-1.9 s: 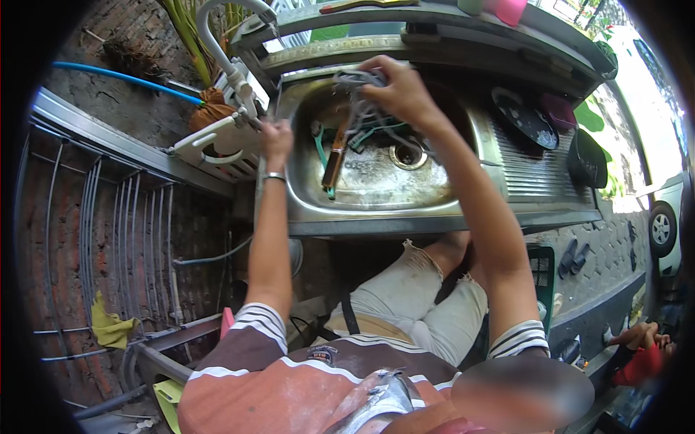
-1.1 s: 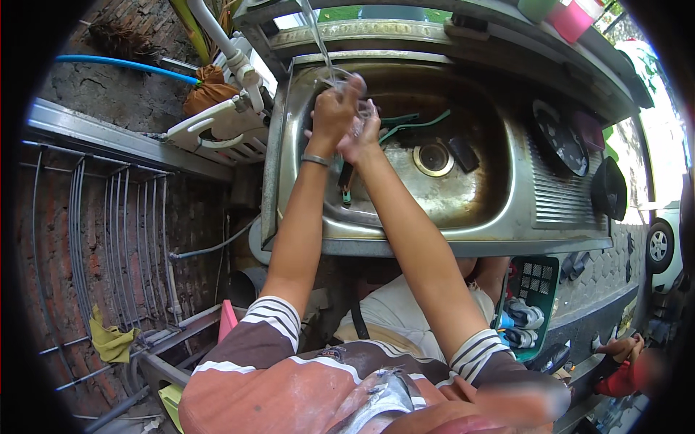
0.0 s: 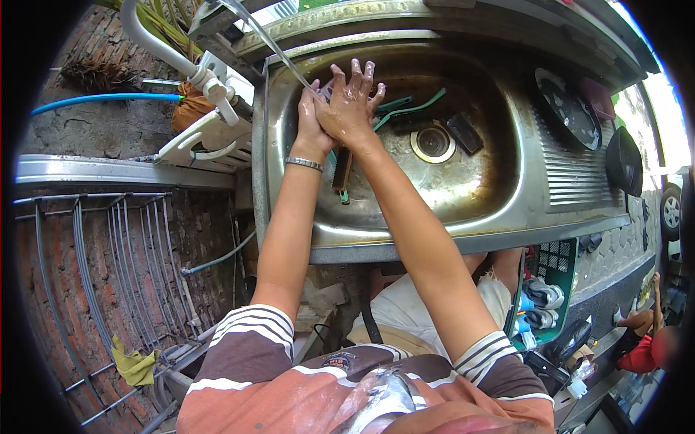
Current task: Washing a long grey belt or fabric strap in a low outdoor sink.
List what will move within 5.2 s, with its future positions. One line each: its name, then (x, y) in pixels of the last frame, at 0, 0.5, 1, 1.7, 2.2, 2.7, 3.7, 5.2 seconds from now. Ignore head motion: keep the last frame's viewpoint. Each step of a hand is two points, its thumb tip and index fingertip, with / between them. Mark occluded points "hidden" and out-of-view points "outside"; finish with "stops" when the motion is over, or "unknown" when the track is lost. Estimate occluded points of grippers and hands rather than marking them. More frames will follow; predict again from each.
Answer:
grey fabric laces: (324, 94) (283, 115) (300, 107) (316, 100) (381, 145) (360, 140) (373, 154) (363, 144)
white faucet lever: (225, 107) (225, 107) (225, 107) (208, 113) (213, 137) stops
left hand: (311, 81)/(340, 79) (246, 90)/(258, 86) (274, 79)/(289, 88) (225, 109)/(191, 115) (405, 116)/(412, 111) (333, 77)/(345, 76) (359, 80)/(360, 89) (334, 67)/(336, 61)
right hand: (320, 97)/(335, 68) (288, 138)/(309, 106) (326, 71)/(308, 91) (323, 70)/(313, 100) (408, 120)/(412, 119) (523, 140)/(510, 154) (521, 159)/(508, 149) (394, 127)/(406, 124)

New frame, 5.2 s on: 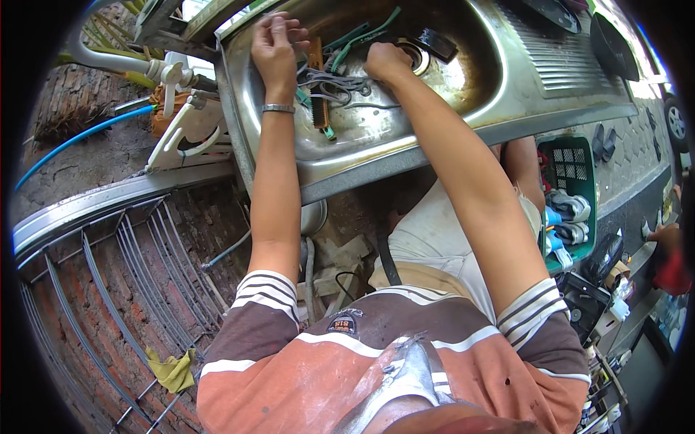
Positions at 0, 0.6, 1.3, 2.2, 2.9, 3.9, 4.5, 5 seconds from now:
grey fabric laces: (335, 82) (331, 83) (323, 82) (331, 79) (355, 83) outside outside outside
left hand: (279, 19)/(281, 14) (299, 21)/(307, 19) (294, 26)/(297, 22) (318, 25)/(323, 19) (379, 30)/(381, 51) unknown
right hand: (363, 61)/(375, 56) (349, 61)/(350, 57) (329, 61)/(332, 54) (326, 30)/(328, 27) (395, 12)/(396, 5) (599, 60)/(587, 76) outside (362, 6)/(338, 5)

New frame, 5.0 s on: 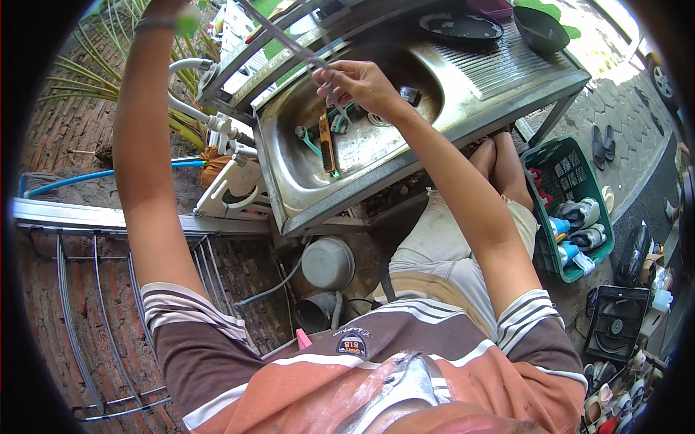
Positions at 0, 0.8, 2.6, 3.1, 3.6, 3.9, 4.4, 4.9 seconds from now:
grey fabric laces: (313, 61) (355, 26) (307, 76) (354, 124) (363, 132) (370, 129) (373, 129) (360, 132)
right hand: (324, 76)/(316, 79) (435, 56)/(425, 67) (344, 87)/(344, 81) (360, 97)/(354, 98) (368, 116)/(367, 104) (380, 117)/(380, 112) (393, 96)/(394, 94) (366, 122)/(367, 114)

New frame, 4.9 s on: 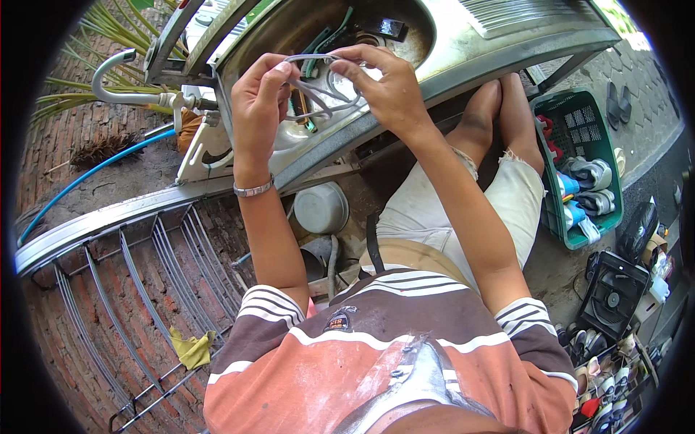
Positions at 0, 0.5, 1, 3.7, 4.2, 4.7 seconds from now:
grey fabric laces: (324, 85) (315, 81) (282, 85) (236, 46) outside outside
left hand: (284, 63)/(298, 72) (270, 68)/(282, 77) (231, 59)/(246, 67) unknown
right hand: (331, 71)/(334, 58) (340, 51)/(345, 42) (316, 88)/(317, 72) unknown

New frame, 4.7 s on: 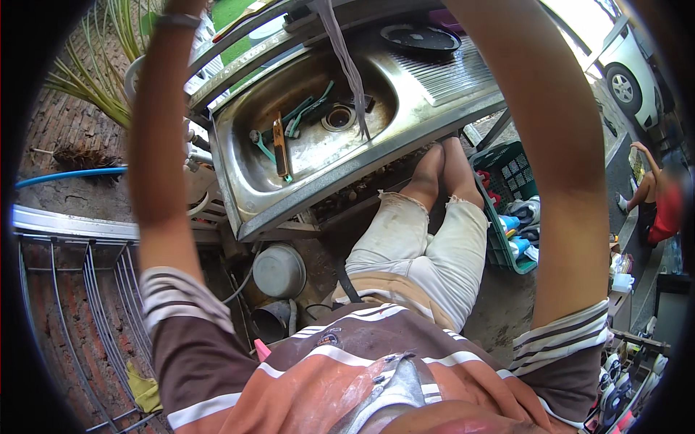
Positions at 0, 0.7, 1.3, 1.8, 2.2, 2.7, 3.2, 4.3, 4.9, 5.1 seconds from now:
grey fabric laces: (347, 63) (309, 59) (359, 19) (421, 32) (464, 36) (442, 53) (455, 52) (460, 81) (450, 79) (454, 79)

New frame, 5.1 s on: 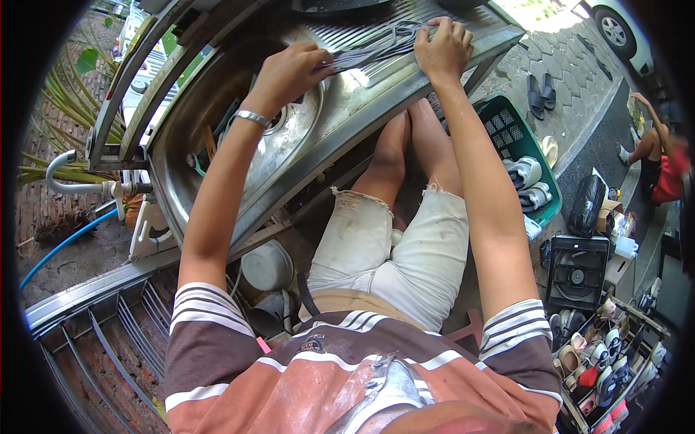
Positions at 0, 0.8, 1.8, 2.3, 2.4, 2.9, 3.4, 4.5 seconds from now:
grey fabric laces: (371, 49) (366, 50) (338, 51) (338, 51) (338, 51) (338, 51) (363, 65) (366, 61)
black scrub brush: (291, 93) (291, 93) (314, 92) (286, 89) (280, 88) (247, 87) (404, 39) outside
left hand: (328, 69)/(324, 62) (297, 65)/(291, 63) (147, 170)/(130, 149) unknown
right hand: (424, 27)/(432, 20) (424, 29)/(434, 24) (278, 111)/(268, 96) (300, 115)/(292, 91) (305, 115)/(299, 91) (246, 95)/(228, 76) (398, 23)/(414, 9) outside

